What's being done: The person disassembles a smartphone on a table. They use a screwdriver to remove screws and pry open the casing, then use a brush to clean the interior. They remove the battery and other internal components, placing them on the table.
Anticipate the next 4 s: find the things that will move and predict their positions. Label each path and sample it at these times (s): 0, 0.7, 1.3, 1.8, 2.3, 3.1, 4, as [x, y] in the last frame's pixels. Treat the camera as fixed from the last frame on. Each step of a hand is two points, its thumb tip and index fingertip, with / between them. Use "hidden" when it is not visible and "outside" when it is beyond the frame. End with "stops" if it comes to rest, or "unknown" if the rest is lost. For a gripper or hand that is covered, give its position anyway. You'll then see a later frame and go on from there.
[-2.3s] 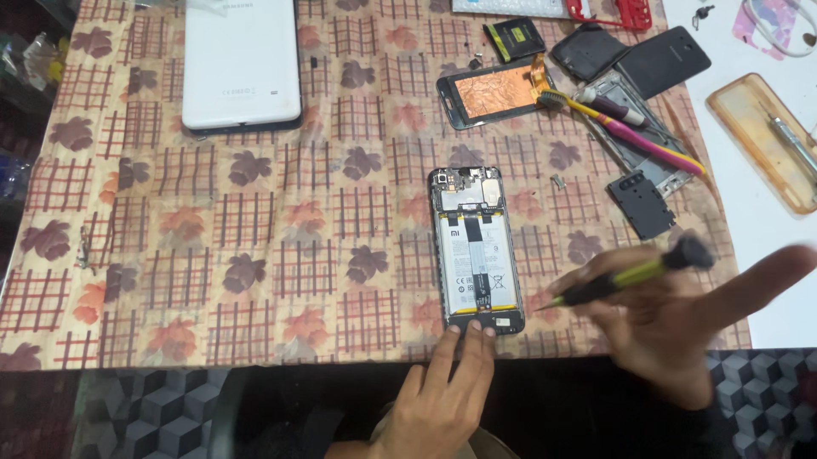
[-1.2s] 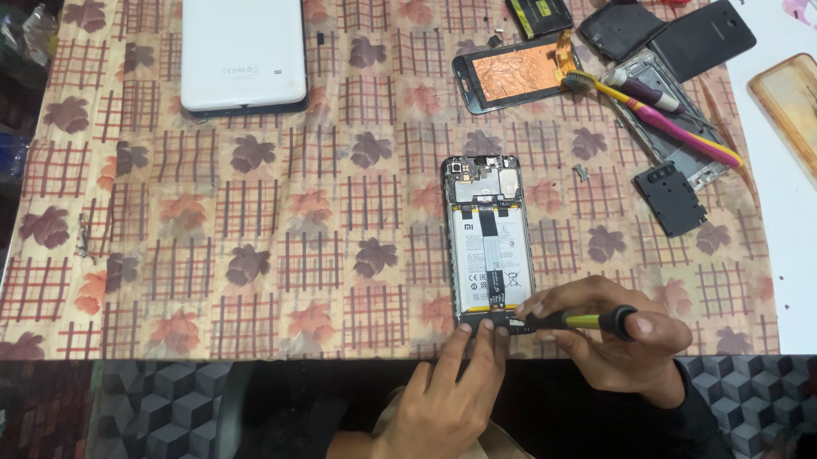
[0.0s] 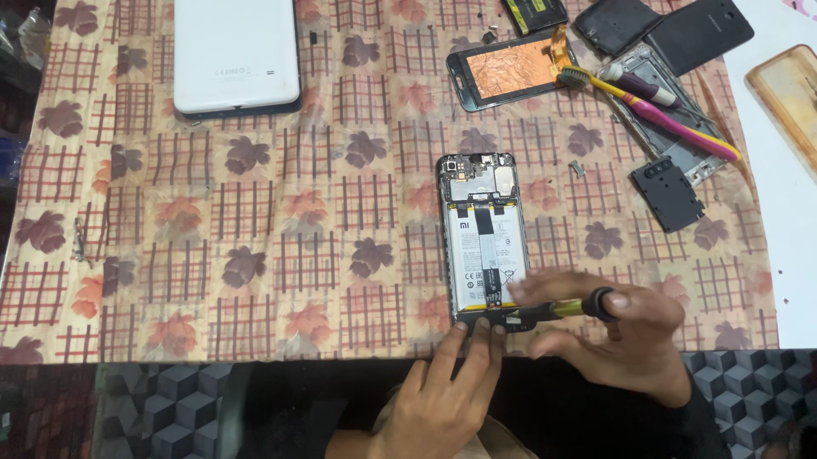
black and green screwdriver: [562, 309] [561, 301] [555, 334] [546, 335] [556, 310] [545, 350] [625, 334]
left hand: [486, 364]/[490, 329] [485, 366]/[493, 330] [485, 365]/[493, 333] [481, 364]/[490, 334] [482, 366]/[497, 329] [483, 364]/[495, 332] [356, 255]/[371, 222]
right hand: [538, 350]/[602, 306] [524, 351]/[590, 295] [551, 350]/[588, 335] [539, 337]/[561, 336] [527, 333]/[603, 286] [555, 355]/[537, 328] [598, 316]/[689, 335]

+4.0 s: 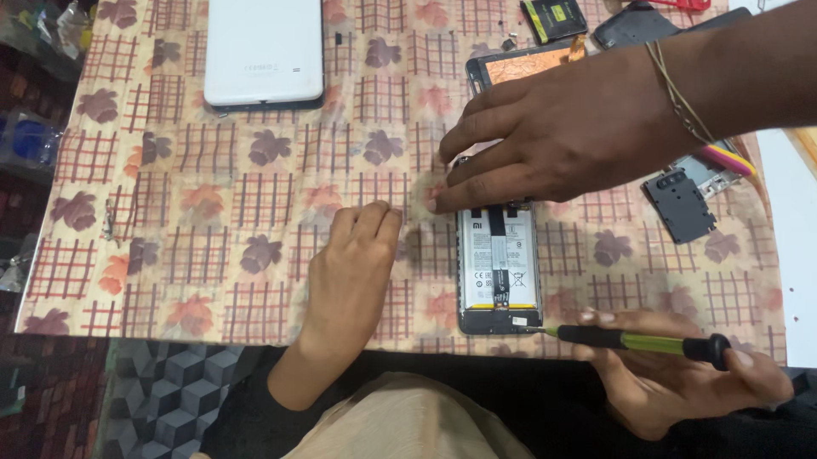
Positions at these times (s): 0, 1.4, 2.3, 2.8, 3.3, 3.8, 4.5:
black and green screwdriver: [638, 342] [608, 214] [592, 202] [554, 219] [577, 214] [572, 217] [580, 219]
opened Mi smartphone with exposed battery: [498, 247] [498, 247] [502, 147] stops
left hand: [375, 245]/[392, 214] [429, 231]/[457, 220] [478, 215]/[482, 202] [478, 214]/[481, 205] [479, 218]/[483, 206] [485, 220]/[485, 201] [477, 215]/[489, 199]
right hand: [611, 323]/[705, 345] [574, 233]/[678, 193] [562, 227]/[642, 185] [554, 232]/[598, 201] [548, 232]/[621, 184] [551, 237]/[597, 202] [555, 230]/[619, 183]

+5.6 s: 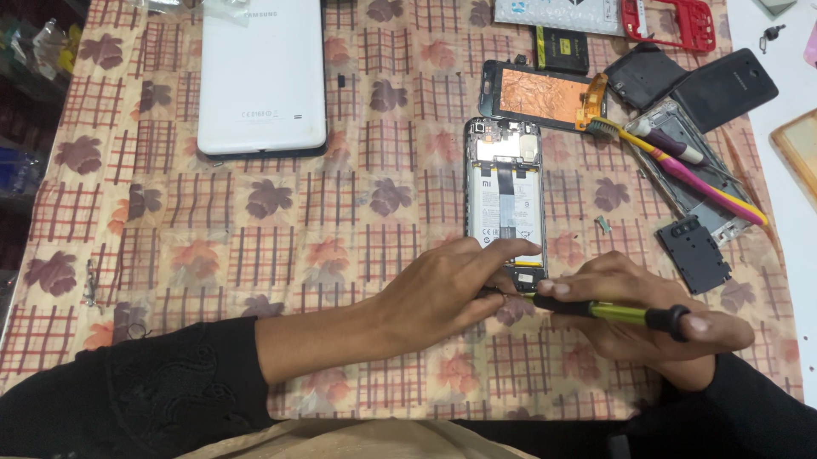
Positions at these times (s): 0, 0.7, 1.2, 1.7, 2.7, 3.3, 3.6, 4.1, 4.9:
black and green screwdriver: [610, 311] [620, 324] [614, 327] [594, 285] [537, 246] [566, 256] [568, 257] [577, 245] [570, 261]
left hand: [509, 306]/[530, 248] [507, 303]/[529, 249] [507, 303]/[528, 253] [504, 258]/[497, 205] [501, 254]/[501, 212] [498, 245]/[502, 211] [497, 247]/[503, 214] stops
right hand: [574, 335]/[571, 292] [593, 349]/[575, 305] [598, 355]/[569, 307] [566, 288]/[601, 256] [525, 273]/[564, 210] [547, 266]/[605, 234] [547, 270]/[605, 243] [548, 280]/[631, 226] [540, 274]/[617, 245]

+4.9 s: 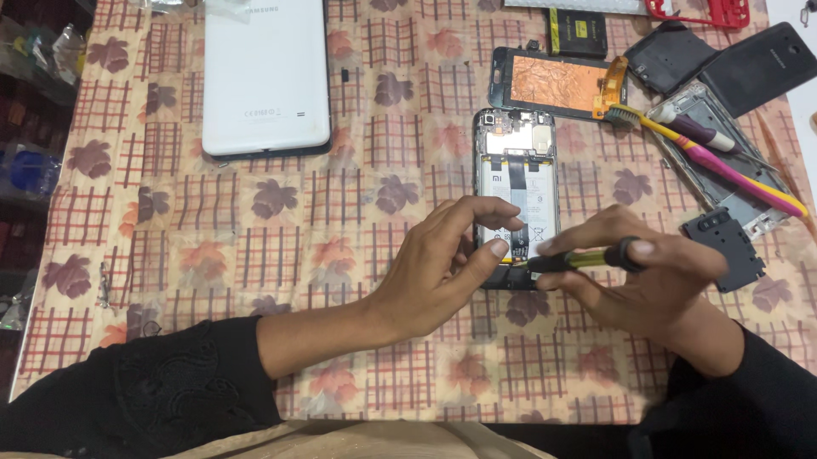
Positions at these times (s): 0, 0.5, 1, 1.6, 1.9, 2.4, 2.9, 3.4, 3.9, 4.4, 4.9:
black and green screwdriver: [581, 259] [573, 255] [575, 258] [576, 269] [605, 264] [611, 263] [614, 269] [640, 281] [652, 274] [630, 269] [620, 264]
left hand: [501, 243]/[510, 213] [500, 243]/[509, 213] [500, 244]/[508, 214] [483, 225]/[506, 217] [483, 225]/[502, 219] [490, 250]/[505, 230] [490, 247]/[505, 227] [505, 276]/[518, 256] [501, 276]/[509, 260] [405, 228]/[436, 229] [504, 289]/[513, 272]
right hand: [550, 272]/[631, 244] [563, 269]/[617, 239] [539, 270]/[627, 233] [531, 288]/[610, 250] [562, 284]/[639, 255] [590, 294]/[651, 254] [671, 264]/[589, 269] [637, 288]/[578, 258] [696, 260]/[594, 271] [602, 306]/[653, 262] [645, 262]/[594, 258]

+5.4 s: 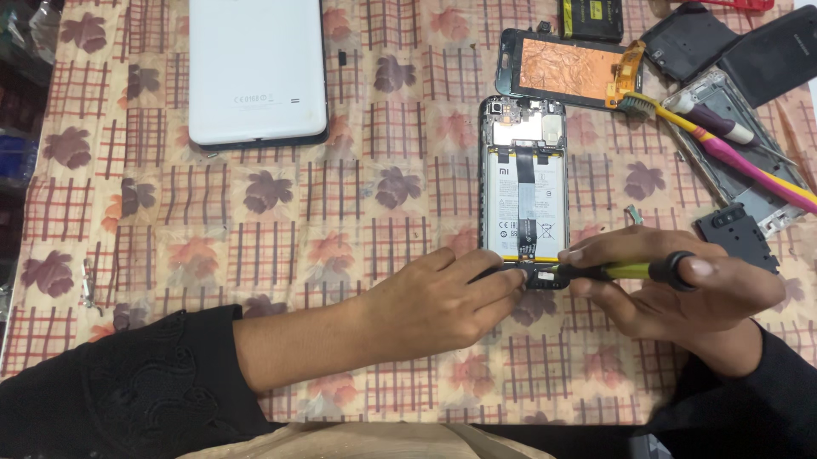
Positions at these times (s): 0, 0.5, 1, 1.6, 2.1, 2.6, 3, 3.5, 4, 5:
black and green screwdriver: [620, 270] [603, 275] [615, 258] [614, 268] [602, 277] [610, 277] [600, 270] [597, 281] [603, 269] [604, 295]
right hand: [634, 267]/[571, 259] [590, 294]/[630, 253] [623, 266]/[680, 234] [616, 277]/[671, 243] [577, 295]/[652, 271] [616, 294]/[657, 258] [591, 301]/[651, 262] [579, 298]/[649, 266] [587, 281]/[670, 250] [575, 314]/[643, 267]

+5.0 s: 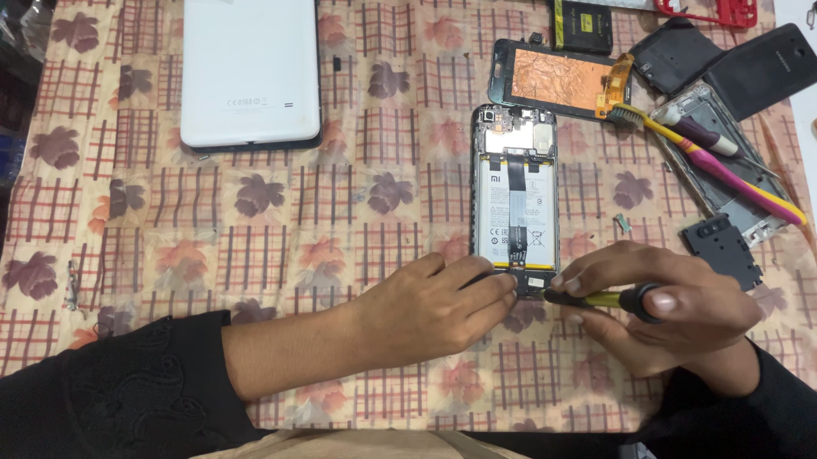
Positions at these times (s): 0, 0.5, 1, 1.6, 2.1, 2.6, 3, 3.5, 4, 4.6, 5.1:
black and green screwdriver: [600, 298] [592, 304] [603, 300] [603, 297] [604, 293] [616, 305] [655, 295] [546, 276] [550, 273] [554, 277] [555, 264]
left hand: [488, 308]/[495, 296] [485, 309]/[495, 294] [487, 307]/[497, 295] [488, 306]/[498, 294] [490, 308]/[495, 295] [487, 307]/[495, 295] [494, 284]/[501, 267] [487, 291]/[484, 262] [491, 305]/[483, 262] [488, 292]/[487, 265] [490, 303]/[483, 268]
right hand: [571, 317]/[639, 272] [563, 329]/[641, 293] [601, 313]/[649, 291] [589, 314]/[645, 289] [600, 298]/[662, 263] [603, 330]/[668, 303] [628, 293]/[690, 285] [522, 305]/[521, 255] [527, 303]/[518, 247] [531, 303]/[527, 252] [540, 303]/[526, 255]

